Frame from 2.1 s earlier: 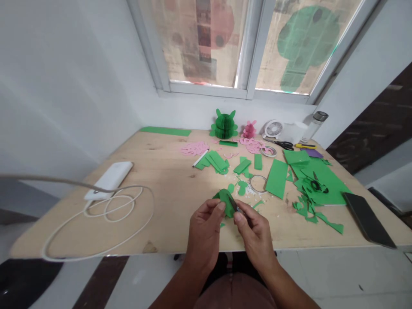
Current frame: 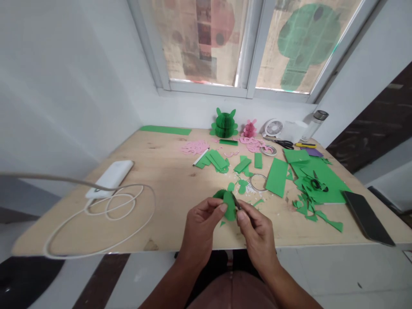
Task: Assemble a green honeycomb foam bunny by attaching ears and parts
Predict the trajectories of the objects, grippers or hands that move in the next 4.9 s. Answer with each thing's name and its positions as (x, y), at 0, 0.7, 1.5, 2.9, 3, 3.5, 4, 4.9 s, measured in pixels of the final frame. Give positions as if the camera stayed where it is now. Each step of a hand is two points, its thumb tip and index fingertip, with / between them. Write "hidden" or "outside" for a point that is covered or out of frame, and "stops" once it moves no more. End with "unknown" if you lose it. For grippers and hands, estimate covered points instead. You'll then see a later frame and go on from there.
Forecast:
small green foam cutout: (229, 205) (227, 215) (224, 202) (220, 204) (220, 204) (221, 204) (222, 205) (223, 207)
thread snips with blue handle: (239, 208) (252, 197) (253, 197) (239, 214) stops
left hand: (229, 206)/(227, 208) (231, 213)/(227, 218) (233, 214)/(231, 210) (225, 210)/(224, 210) (226, 210)/(224, 211) (227, 210)/(226, 211) (227, 212)/(225, 214) (228, 215)/(228, 216)
right hand: (238, 211)/(231, 200) (240, 205)/(238, 204) (239, 200)/(241, 205) (238, 217)/(231, 223) (237, 218)/(229, 223) (236, 219)/(226, 220) (236, 220)/(228, 222) (236, 220)/(229, 227)

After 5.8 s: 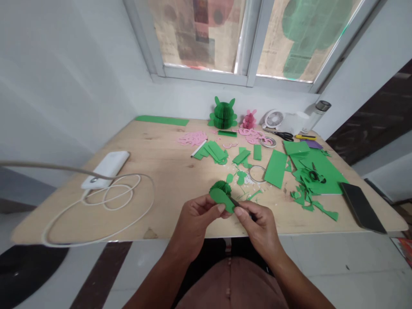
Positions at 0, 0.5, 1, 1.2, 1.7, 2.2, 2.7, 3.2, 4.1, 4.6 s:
small green foam cutout: (222, 199) (217, 191) (219, 190) (218, 188) (216, 186) (226, 186) (229, 187) (231, 189) (230, 195) (234, 199)
thread snips with blue handle: (238, 205) (237, 204) (235, 200) (235, 200) (236, 199) (245, 203) (247, 204) (250, 206) (257, 195) (253, 187)
left hand: (227, 207)/(226, 210) (223, 197)/(220, 198) (226, 195)/(223, 196) (225, 195)/(222, 196) (223, 192)/(218, 196) (231, 193)/(230, 193) (234, 195)/(231, 197) (236, 196)/(232, 199) (236, 202)/(234, 204) (239, 208)/(237, 209)
right hand: (234, 208)/(227, 216) (237, 210)/(229, 214) (237, 204)/(234, 221) (235, 203)/(237, 221) (236, 201)/(232, 213) (242, 207)/(243, 218) (245, 208)/(254, 223) (245, 209)/(249, 222) (258, 201)/(252, 207) (251, 194)/(244, 196)

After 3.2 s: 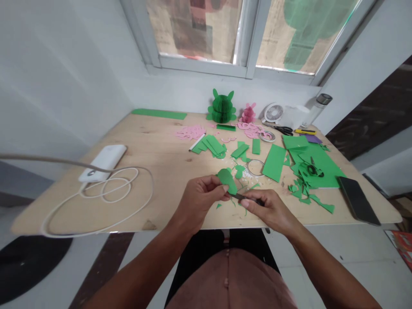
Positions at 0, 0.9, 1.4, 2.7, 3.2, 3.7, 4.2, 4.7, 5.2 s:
small green foam cutout: (227, 181) (227, 188) (231, 191) (233, 194) (233, 197) (232, 199) (227, 197) (232, 199) (235, 200)
thread snips with blue handle: (246, 198) (254, 188) (250, 179) (249, 194) (248, 194) (247, 195) (246, 206) (242, 202) (243, 201)
left hand: (232, 188)/(228, 191) (232, 194)/(230, 196) (235, 200)/(233, 201) (237, 200)/(232, 206) (231, 196)/(231, 198) (230, 197)/(228, 200) (223, 193)/(223, 198) (228, 196)/(228, 199) (231, 196)/(232, 200)
right hand: (241, 202)/(245, 214) (254, 193)/(249, 199) (248, 187)/(240, 189) (237, 199)/(240, 203) (235, 200)/(241, 206) (234, 202)/(241, 208) (248, 202)/(239, 213) (242, 204)/(247, 223) (244, 200)/(247, 220)

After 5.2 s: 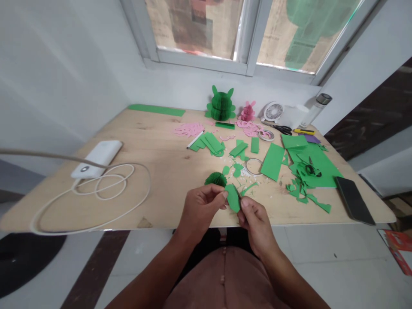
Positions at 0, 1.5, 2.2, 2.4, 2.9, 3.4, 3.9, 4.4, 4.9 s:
small green foam cutout: (232, 198) (232, 201) (232, 207) (231, 211) (230, 192) (220, 186) (221, 181) stops
thread snips with blue handle: (241, 200) (241, 201) (248, 189) (248, 194) (253, 182) (246, 190) (237, 210) stops
left hand: (229, 194)/(229, 199) (230, 196)/(230, 201) (233, 201)/(232, 208) (234, 204)/(234, 211) (237, 198)/(233, 193) (228, 188)/(224, 189) (229, 184)/(223, 185) (230, 186)/(225, 188) (229, 186)/(223, 189)
right hand: (242, 199)/(244, 219) (243, 201)/(245, 220) (245, 199)/(240, 202) (235, 200)/(241, 204) (240, 186)/(243, 191) (245, 188)/(238, 195) (241, 202)/(228, 213) (240, 202)/(227, 215) (239, 202)/(230, 218)

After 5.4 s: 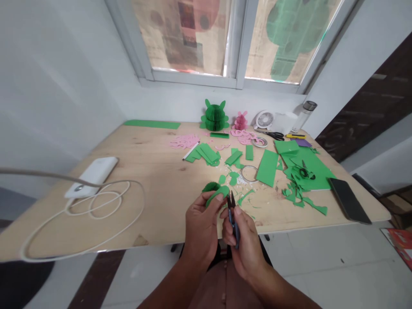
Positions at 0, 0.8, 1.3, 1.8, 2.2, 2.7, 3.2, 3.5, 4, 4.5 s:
thread snips with blue handle: (233, 216) (233, 209) (241, 205) (236, 204) stops
right hand: (235, 206)/(225, 219) (235, 203)/(225, 214) (243, 198)/(231, 209) (238, 203)/(228, 215) (237, 203)/(229, 215) (240, 203)/(230, 216) (239, 205)/(232, 219) stops

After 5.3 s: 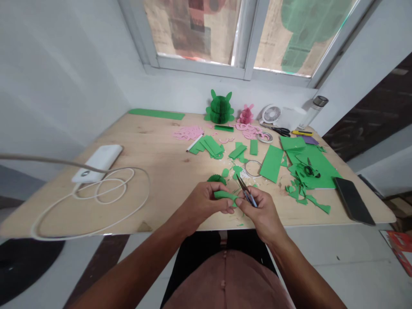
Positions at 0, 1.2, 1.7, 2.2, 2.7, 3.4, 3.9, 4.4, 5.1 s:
small green foam cutout: (225, 197) (222, 190) (224, 191) (225, 191) (227, 193) (228, 196) (229, 200) (230, 199) (236, 216)
thread snips with blue handle: (247, 192) (237, 199) (238, 200) (238, 201) (238, 200) (238, 200) (237, 200) (237, 200) (246, 196)
left hand: (237, 204)/(234, 202) (227, 194)/(221, 196) (229, 195)/(223, 197) (229, 196)/(222, 198) (232, 198)/(226, 202) (233, 201)/(228, 205) (235, 205)/(229, 208) (235, 206)/(228, 209) (240, 222)/(232, 222)
right hand: (235, 201)/(240, 204) (241, 202)/(233, 213) (240, 202)/(232, 213) (239, 202)/(233, 214) (239, 201)/(232, 213) (239, 202)/(238, 219) (239, 203)/(239, 220) (239, 202)/(240, 220) (234, 204)/(238, 208)

